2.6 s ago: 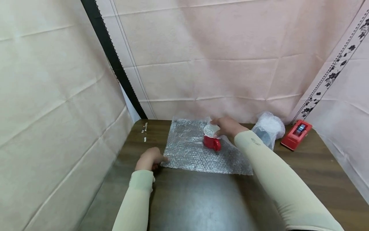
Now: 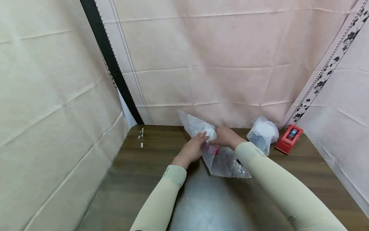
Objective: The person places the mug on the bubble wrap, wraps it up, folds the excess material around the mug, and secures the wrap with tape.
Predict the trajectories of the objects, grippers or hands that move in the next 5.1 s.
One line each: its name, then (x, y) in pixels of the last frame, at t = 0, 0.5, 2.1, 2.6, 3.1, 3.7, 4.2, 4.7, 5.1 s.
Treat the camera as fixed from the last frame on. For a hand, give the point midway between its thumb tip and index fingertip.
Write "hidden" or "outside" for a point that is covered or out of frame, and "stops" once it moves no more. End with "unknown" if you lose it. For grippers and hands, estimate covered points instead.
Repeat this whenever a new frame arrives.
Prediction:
bubble wrap sheet: (213, 149) (212, 149) (216, 148) (219, 149) (222, 148) (217, 146) (216, 147) (221, 147) (221, 147)
left hand: (203, 142) (202, 137) (206, 132) (208, 136) (207, 137) (205, 131) (207, 133) (207, 139) (207, 140)
right hand: (211, 140) (209, 142) (209, 138) (209, 133) (221, 131) (218, 135) (214, 138) (231, 131) (241, 141)

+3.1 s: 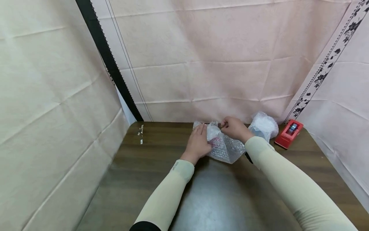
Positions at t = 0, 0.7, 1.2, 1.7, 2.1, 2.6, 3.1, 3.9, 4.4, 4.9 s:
bubble wrap sheet: (220, 144) (216, 143) (214, 143) (219, 143) (220, 143) (219, 143) (217, 141) (216, 141) (213, 142) (208, 142)
left hand: (205, 134) (204, 127) (205, 130) (205, 135) (205, 136) (206, 136) (206, 137) (213, 136) (210, 134) (204, 134)
right hand: (219, 127) (216, 131) (212, 134) (230, 127) (240, 137) (238, 135) (229, 129) (220, 125) (213, 128) (205, 135)

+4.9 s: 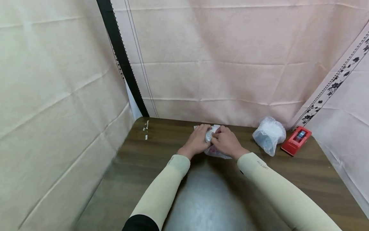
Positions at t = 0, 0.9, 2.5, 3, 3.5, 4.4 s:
left hand: (210, 134) (212, 138) (211, 144) stops

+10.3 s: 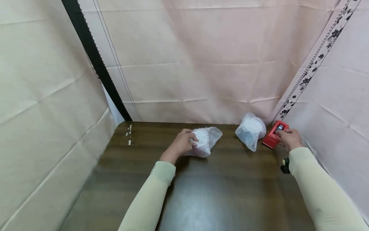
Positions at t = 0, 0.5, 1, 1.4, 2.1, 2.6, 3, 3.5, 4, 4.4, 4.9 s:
clear tape strip: hidden hidden hidden (274, 134) (273, 136) (273, 137) (262, 135) (247, 132) (199, 137) stops

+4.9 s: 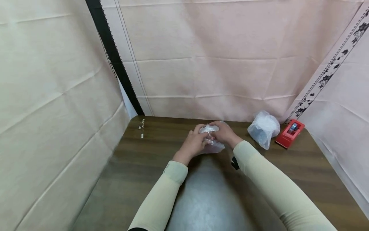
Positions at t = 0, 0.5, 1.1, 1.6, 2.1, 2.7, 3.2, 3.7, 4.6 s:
right hand: (209, 129) (209, 129) (210, 130) (213, 134) (212, 143) stops

